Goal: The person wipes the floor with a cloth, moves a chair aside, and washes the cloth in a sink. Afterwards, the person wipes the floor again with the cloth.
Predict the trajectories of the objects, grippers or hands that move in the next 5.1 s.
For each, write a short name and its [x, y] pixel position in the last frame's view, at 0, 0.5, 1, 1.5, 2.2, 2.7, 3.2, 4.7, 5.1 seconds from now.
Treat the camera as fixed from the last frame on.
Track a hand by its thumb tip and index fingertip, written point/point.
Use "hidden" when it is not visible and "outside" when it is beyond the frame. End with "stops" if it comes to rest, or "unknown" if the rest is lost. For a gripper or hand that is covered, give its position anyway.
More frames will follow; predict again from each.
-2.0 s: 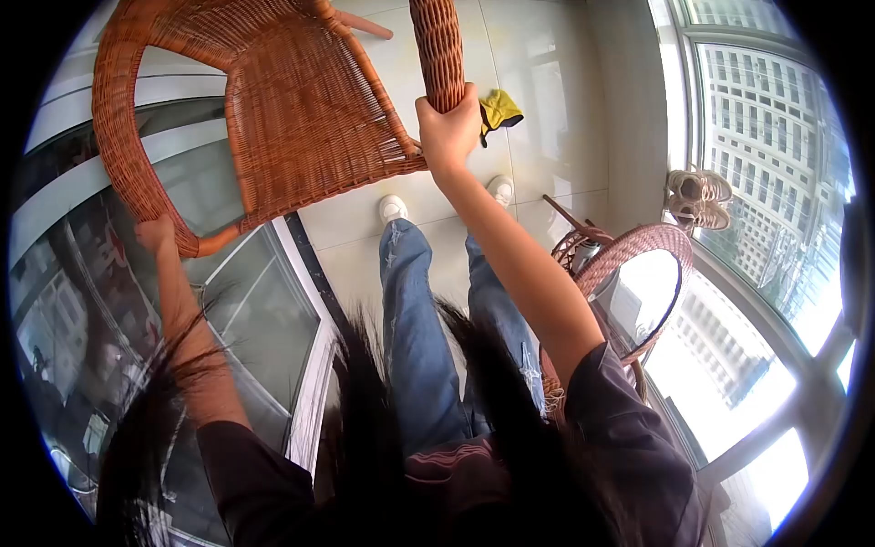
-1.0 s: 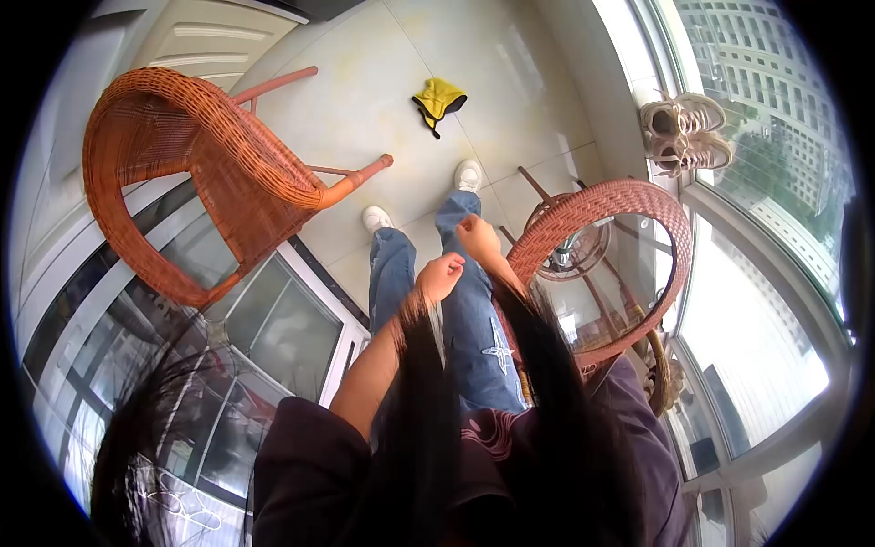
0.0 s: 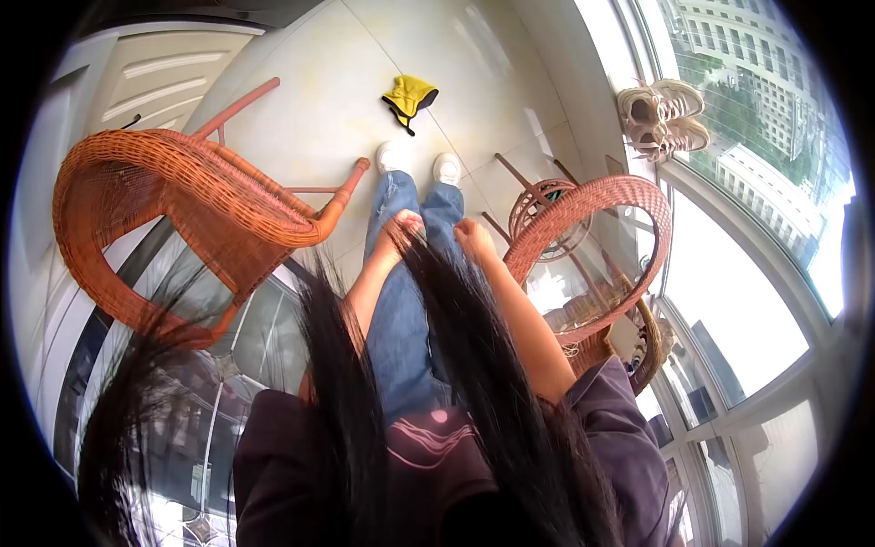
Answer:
yellow and dark gray cloth: [409, 98] [409, 98] [409, 98] [409, 98] [409, 98] [409, 98] [409, 98] [404, 96] [409, 141]
left hand: [418, 224]/[419, 220] [420, 233]/[422, 228] [409, 229]/[411, 225] [400, 228]/[402, 224] [396, 222]/[398, 219] [396, 221]/[397, 218] [390, 221]/[391, 219] [402, 99]/[399, 107] [388, 133]/[405, 134]
right hand: [456, 230]/[457, 228] [453, 236]/[454, 234] [453, 232]/[455, 232] [446, 224]/[449, 224] [443, 216]/[444, 214] unknown

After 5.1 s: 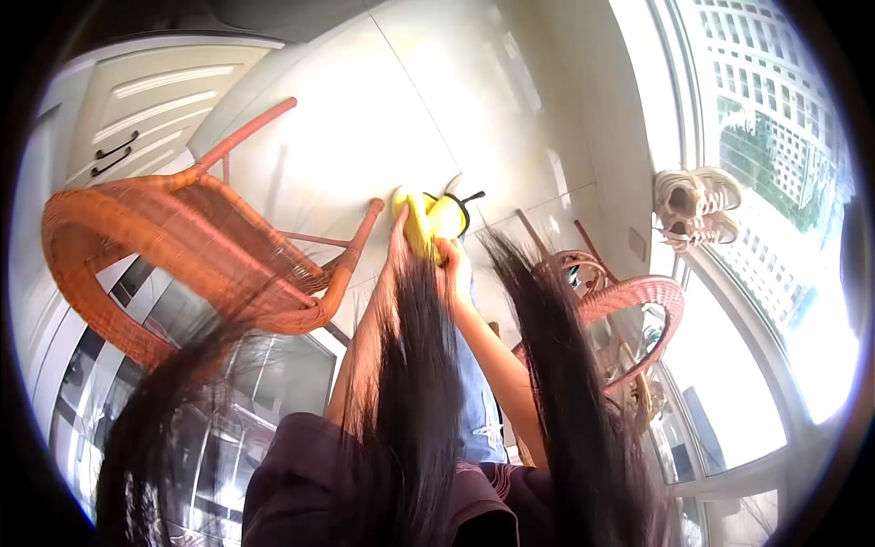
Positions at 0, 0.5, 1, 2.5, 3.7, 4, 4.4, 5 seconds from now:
yellow and dark gray cloth: [432, 219] [345, 431] [157, 373] hidden hidden hidden hidden hidden
left hand: [409, 207]/[427, 206] [338, 338]/[378, 316] [186, 287]/[231, 228] unknown
right hand: [421, 254]/[428, 240] [422, 416]/[431, 389] [296, 381]/[271, 303] unknown

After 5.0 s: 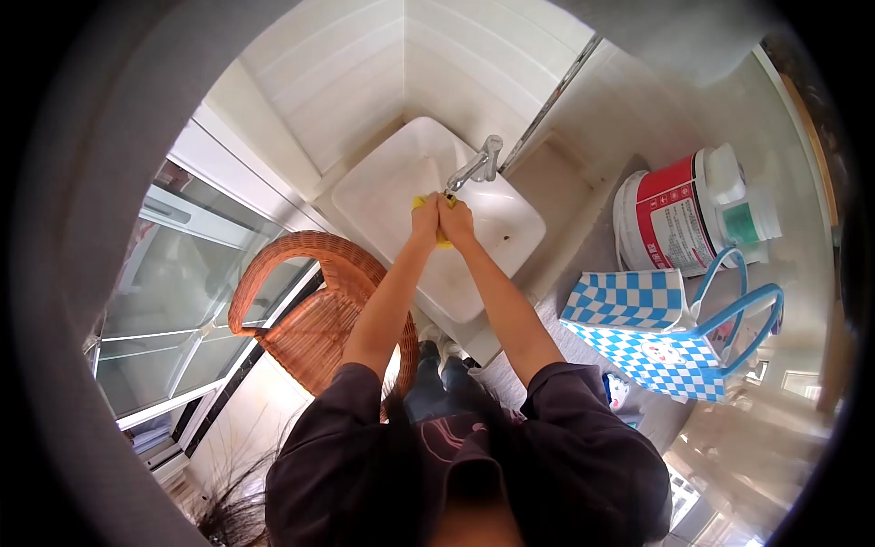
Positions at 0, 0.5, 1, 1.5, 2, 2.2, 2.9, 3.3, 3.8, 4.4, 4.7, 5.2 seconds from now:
yellow and dark gray cloth: [437, 216] [430, 210] [436, 220] [441, 213] [444, 229] [451, 224] [443, 210] [435, 231] [456, 230] [440, 211] [421, 212] [439, 237]
left hand: [430, 190]/[439, 200] [416, 198]/[436, 196] [438, 190]/[437, 199] [399, 199]/[402, 190] [422, 192]/[432, 191] [435, 201]/[439, 200] [427, 198]/[443, 201] [443, 223]/[446, 241] [437, 205]/[437, 202] [455, 219]/[455, 211] [428, 209]/[429, 208] [461, 242]/[457, 236]
right hand: [435, 195]/[447, 198] [428, 204]/[431, 198] [435, 201]/[441, 207] [496, 216]/[483, 207] [474, 227]/[464, 220] [480, 223]/[478, 218] [439, 259]/[452, 208] [442, 232]/[444, 207] [442, 230]/[447, 227] [448, 216]/[441, 206] [462, 245]/[452, 215] [450, 230]/[437, 200]

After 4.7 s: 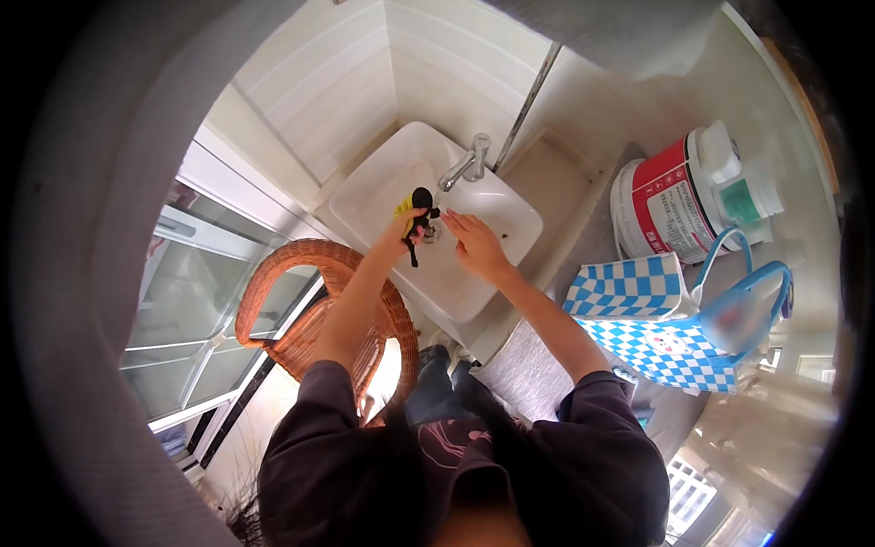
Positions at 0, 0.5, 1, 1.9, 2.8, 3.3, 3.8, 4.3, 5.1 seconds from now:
yellow and dark gray cloth: [416, 215] [432, 238] [443, 216] [426, 211] [437, 220] [440, 213] [424, 207] [434, 217] [453, 246]
left hand: [422, 211]/[423, 211] [454, 241]/[449, 236] [444, 223]/[437, 210] [422, 206]/[419, 207] [434, 231]/[432, 211] [439, 229]/[434, 199] [434, 196]/[432, 196] [433, 203]/[436, 205] [425, 238]/[438, 238]
right hand: [457, 245]/[445, 216] [444, 230]/[429, 201] [447, 219]/[449, 209] [444, 236]/[446, 193] [437, 235]/[445, 217] [446, 245]/[446, 226] [423, 233]/[429, 196] [454, 236]/[458, 214] [473, 244]/[462, 221]

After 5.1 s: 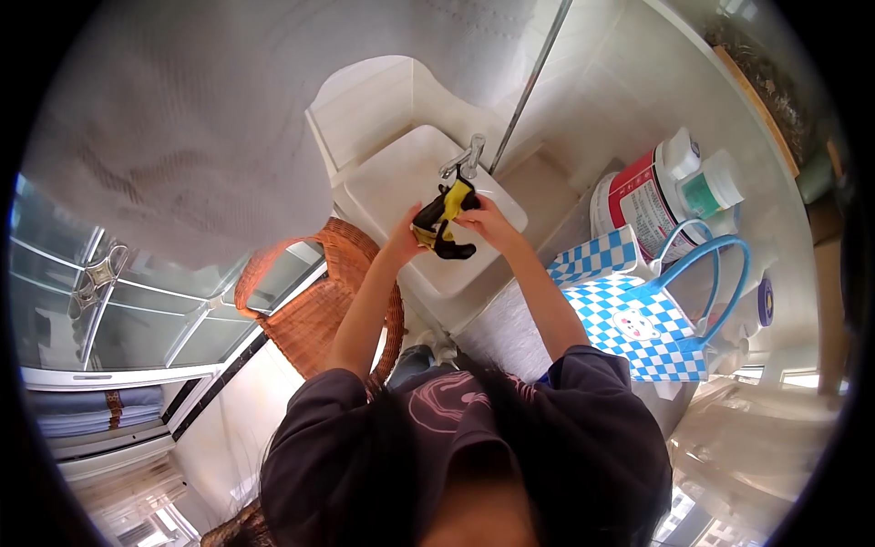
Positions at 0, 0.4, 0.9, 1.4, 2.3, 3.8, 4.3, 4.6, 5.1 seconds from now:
yellow and dark gray cloth: [444, 219] [425, 231] [430, 217] [439, 215] [451, 235] [470, 213] [449, 219] [451, 218] [454, 214]
left hand: [423, 210]/[433, 213] [418, 206]/[422, 205] [431, 205]/[431, 206] [446, 197]/[445, 183] [435, 210]/[446, 204] [434, 193]/[455, 173] [451, 233]/[444, 231] [461, 225]/[451, 232] [452, 219]/[451, 224]
right hand: [461, 216]/[454, 198] [457, 146]/[455, 151] [452, 191]/[451, 180] [452, 225]/[474, 183] [445, 251]/[446, 249] [464, 208]/[456, 213] [466, 212]/[465, 209] [460, 205]/[460, 201] [461, 206]/[463, 202]

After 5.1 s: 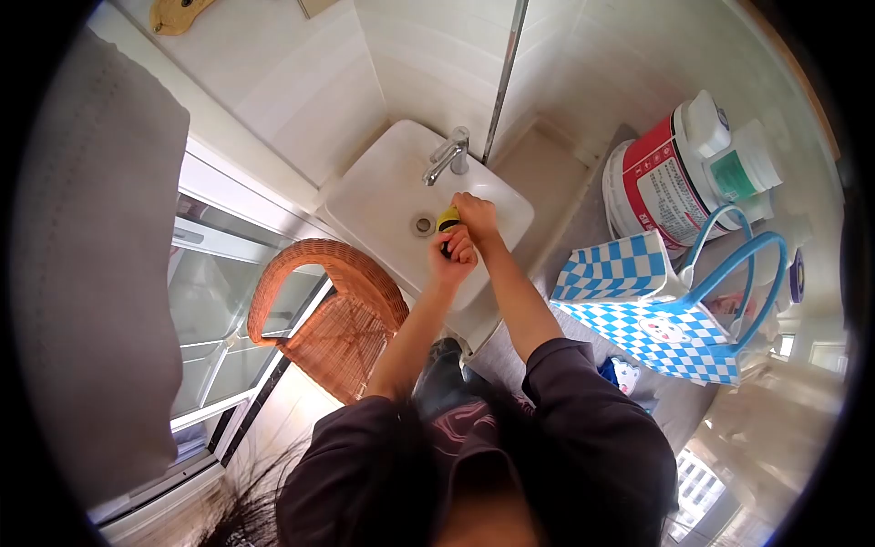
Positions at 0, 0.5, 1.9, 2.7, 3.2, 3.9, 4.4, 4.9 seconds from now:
yellow and dark gray cloth: [448, 223] [446, 233] [332, 510] outside [337, 534] [325, 520] outside outside
left hand: [445, 234]/[446, 239] [435, 235]/[435, 238] [333, 526]/[326, 518] outside outside [339, 543]/[323, 543] outside outside
right hand: [456, 209]/[457, 205] [460, 240]/[458, 221] [334, 492]/[322, 488] [322, 537]/[324, 528] [305, 509]/[308, 505] [302, 497]/[299, 491] outside outside

